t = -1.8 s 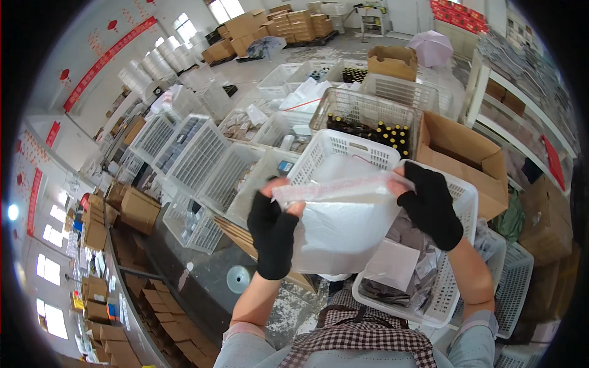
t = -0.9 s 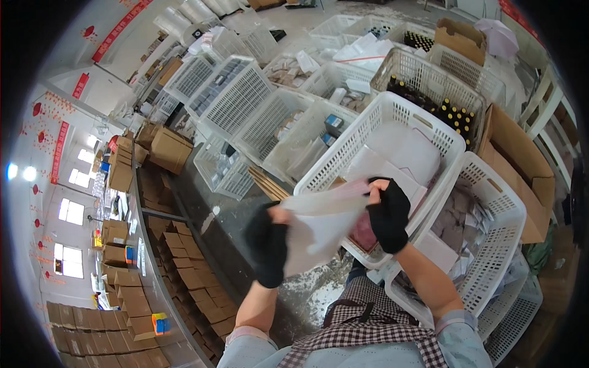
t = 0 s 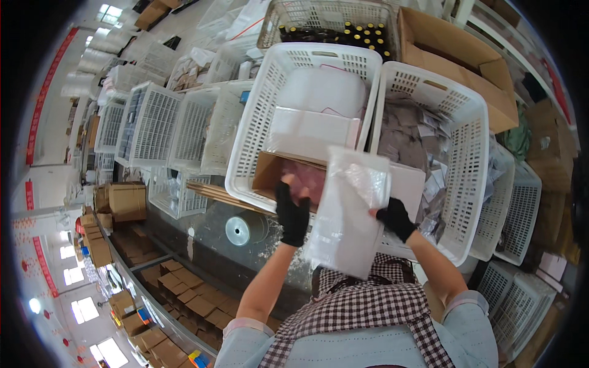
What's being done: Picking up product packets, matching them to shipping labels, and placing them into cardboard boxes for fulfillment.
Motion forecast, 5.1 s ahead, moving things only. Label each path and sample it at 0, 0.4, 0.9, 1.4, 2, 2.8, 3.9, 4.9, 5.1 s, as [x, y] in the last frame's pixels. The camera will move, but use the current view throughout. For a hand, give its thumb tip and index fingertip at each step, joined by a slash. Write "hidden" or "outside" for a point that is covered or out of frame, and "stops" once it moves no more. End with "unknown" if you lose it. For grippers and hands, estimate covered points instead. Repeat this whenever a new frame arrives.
white bubble mailer: [350, 212] [352, 221] [350, 231] [347, 228] [390, 203] [385, 203] [389, 207] [388, 217] [386, 215]
stack of white bubble mailers: hidden hidden hidden hidden hidden [403, 173] [389, 172] [414, 137] [409, 129]
left hand: [303, 192]/[299, 186] [329, 198]/[342, 202] [326, 212]/[328, 210] [322, 210]/[314, 205] [357, 185]/[359, 174] [384, 195]/[389, 171] [384, 202]/[387, 183] [385, 206]/[392, 192] [382, 201]/[389, 189]
right hand: [370, 214]/[373, 207] [377, 204]/[377, 199] [377, 219]/[382, 223] [372, 215]/[379, 214] [419, 195]/[414, 201] [404, 196]/[402, 205] [399, 183]/[403, 179] [420, 138]/[422, 131] [413, 124]/[415, 121]

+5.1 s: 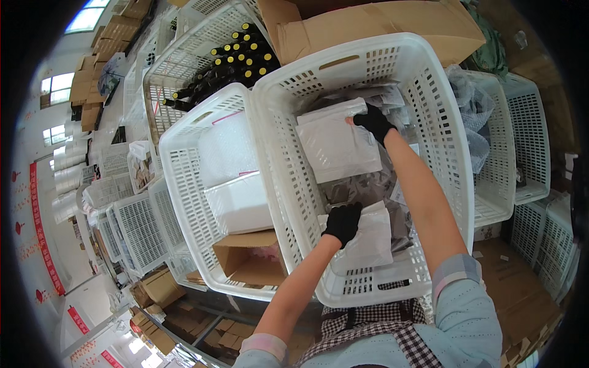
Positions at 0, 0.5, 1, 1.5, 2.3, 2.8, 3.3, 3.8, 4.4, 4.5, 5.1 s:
white bubble mailer: [239, 203] [239, 203] [245, 207] [237, 212] [191, 353] outside [151, 359] [165, 324] [172, 337] [175, 337] [323, 247]
gray product packet: hidden hidden [314, 94] [311, 227] [172, 359] hidden hidden hidden hidden hidden hidden
left hand: [354, 224]/[357, 207] [305, 233]/[297, 227] [263, 204]/[271, 197] [240, 194]/[240, 196] [199, 331]/[185, 331] [143, 365]/[118, 365] [169, 358]/[156, 359] [175, 340]/[166, 337] [165, 356]/[165, 352] [173, 367]/[174, 363] [290, 273]/[284, 265]
right hand: [348, 120]/[351, 109] [321, 104]/[318, 98] [337, 92]/[336, 82] [321, 201]/[318, 189] [175, 360]/[148, 347] outside outside [179, 346]/[165, 342] [288, 254]/[282, 243] [278, 275]/[259, 252] [329, 239]/[335, 228]

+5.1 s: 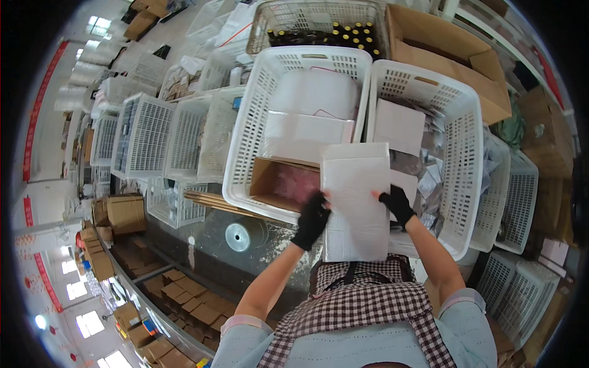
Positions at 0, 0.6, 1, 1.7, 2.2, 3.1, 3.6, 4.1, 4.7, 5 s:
white bubble mailer: [356, 202] [353, 232] [355, 231] [350, 231] [389, 211] [395, 201] [389, 204] stops
white bubble mailer: [307, 136] [307, 136] [307, 136] [307, 136] [307, 136] [307, 136] [299, 146] [305, 142] [289, 145] [252, 153]
gray product packet: hidden hidden hidden hidden hidden hidden [430, 202] [373, 141] [286, 114] [241, 130]
left hand: [328, 208]/[326, 199] [330, 213]/[334, 212] [335, 218]/[334, 214] [326, 223]/[316, 214] [352, 229]/[350, 210] [379, 203]/[385, 188] [322, 142]/[334, 140] [302, 125]/[307, 123] [279, 150]/[278, 127] [222, 155]/[204, 153]
right hand: [373, 190]/[375, 187] [390, 215]/[391, 212] [382, 218]/[387, 211] [377, 212]/[384, 209] [412, 196]/[409, 200] [417, 195]/[428, 183] [433, 207]/[443, 194] [394, 149]/[396, 135] [301, 140]/[302, 114] [318, 116]/[312, 66]

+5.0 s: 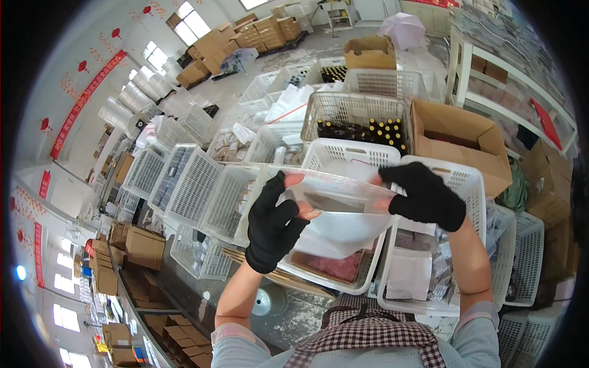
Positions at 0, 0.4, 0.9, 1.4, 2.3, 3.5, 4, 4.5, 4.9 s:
white bubble mailer: [339, 216] [322, 206] [300, 224] [277, 233] [244, 250] [371, 292] [369, 296] [368, 296] [406, 287]
left hand: [311, 216]/[302, 211] [266, 202]/[268, 199] [274, 217]/[274, 211] [246, 236]/[246, 234] [208, 258]/[210, 256] [346, 261]/[360, 271] [350, 287]/[346, 285] [354, 308]/[344, 302] [384, 297]/[382, 282]
right hand: [380, 199]/[379, 171] [357, 184]/[355, 165] [290, 221]/[278, 209] [294, 232]/[291, 222] [342, 265]/[339, 259] [399, 280]/[396, 273] [392, 291]/[395, 292] [390, 286]/[396, 290] [425, 279]/[428, 279]

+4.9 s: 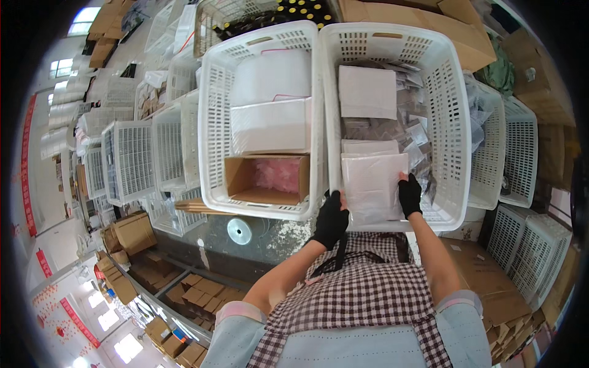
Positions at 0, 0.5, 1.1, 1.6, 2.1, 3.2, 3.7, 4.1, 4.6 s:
bunch of white bubble mailers: hidden [376, 170] [394, 192] [362, 197] [425, 200] [260, 352] [215, 356] outside [229, 363]
pair of small open cardboard boxes: hidden hidden hidden hidden outside hidden [154, 250] [192, 336] [207, 352]
left hand: [345, 209]/[338, 190] [357, 177]/[357, 147] [356, 213]/[366, 185] [321, 219]/[301, 184] [365, 242]/[349, 210] [267, 339]/[260, 328] [236, 352]/[236, 348] outside [244, 363]/[245, 358]
right hand: [395, 176]/[401, 173] [380, 180]/[398, 170] [383, 216]/[399, 175] [429, 280]/[454, 267] [467, 366]/[469, 366] unknown

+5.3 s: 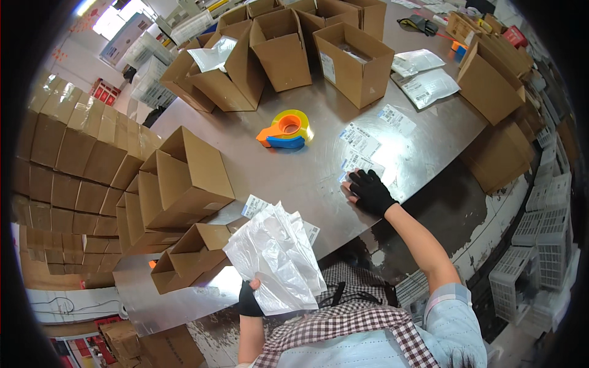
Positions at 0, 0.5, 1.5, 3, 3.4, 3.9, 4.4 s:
bunch of white bubble mailers: [275, 258] [312, 185] [297, 184] [297, 184] [297, 184] [298, 184] [306, 180]
long white shipping label: [258, 208] [258, 208] [269, 223] [260, 233] [303, 236] [382, 151] [330, 165]
curled white label backing: hidden hidden hidden hidden [290, 235] [274, 242] [274, 242]
left hand: [256, 282]/[261, 263] [286, 195]/[293, 168] [303, 252]/[293, 240] [281, 247]/[285, 236] [277, 243]/[274, 239] [322, 219]/[333, 225] [315, 207]/[314, 211]
right hand: [353, 196]/[348, 181] [371, 164]/[366, 150] [330, 241]/[322, 228] [300, 239]/[293, 236] [346, 218]/[350, 213] [394, 120]/[385, 122] [343, 147]/[340, 138]

